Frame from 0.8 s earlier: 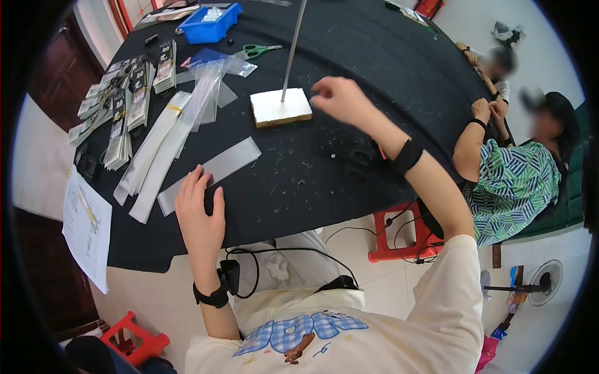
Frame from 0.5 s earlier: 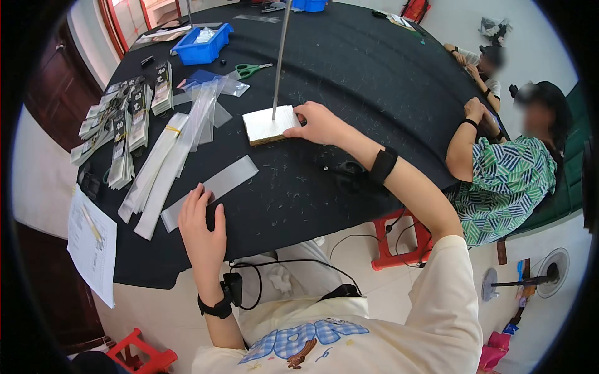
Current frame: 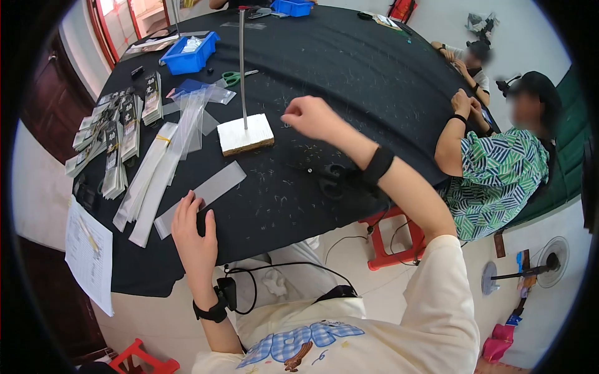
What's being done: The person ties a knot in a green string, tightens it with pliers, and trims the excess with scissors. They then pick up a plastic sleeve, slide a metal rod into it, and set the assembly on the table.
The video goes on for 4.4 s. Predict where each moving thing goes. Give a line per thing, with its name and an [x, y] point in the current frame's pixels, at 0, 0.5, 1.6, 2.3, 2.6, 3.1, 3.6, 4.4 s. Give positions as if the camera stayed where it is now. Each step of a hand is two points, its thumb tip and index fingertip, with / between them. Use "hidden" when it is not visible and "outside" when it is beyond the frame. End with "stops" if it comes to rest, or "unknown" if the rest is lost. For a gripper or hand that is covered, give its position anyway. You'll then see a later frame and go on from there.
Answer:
thin green string: hidden hidden hidden hidden hidden [303, 121] [298, 159] [301, 173]
right hand: [286, 118]/[290, 117] [313, 122]/[323, 116] [316, 122]/[327, 117] [317, 120]/[326, 119] [312, 121]/[321, 122] [308, 121]/[319, 124] [305, 166]/[305, 174] [313, 178]/[306, 174]

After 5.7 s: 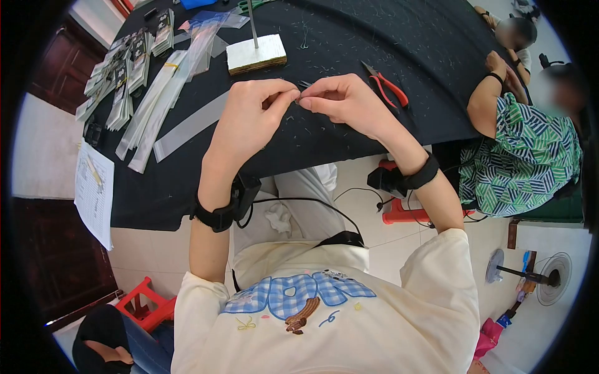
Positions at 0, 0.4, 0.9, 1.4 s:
thin green string: [299, 99] [299, 99] [299, 100] [308, 129]
left hand: [294, 95]/[294, 92] [293, 96]/[293, 95] [270, 104]/[271, 104] [265, 138]/[269, 140]
right hand: [307, 105]/[303, 104] [306, 104]/[301, 102] [328, 103]/[326, 102] [357, 126]/[358, 127]

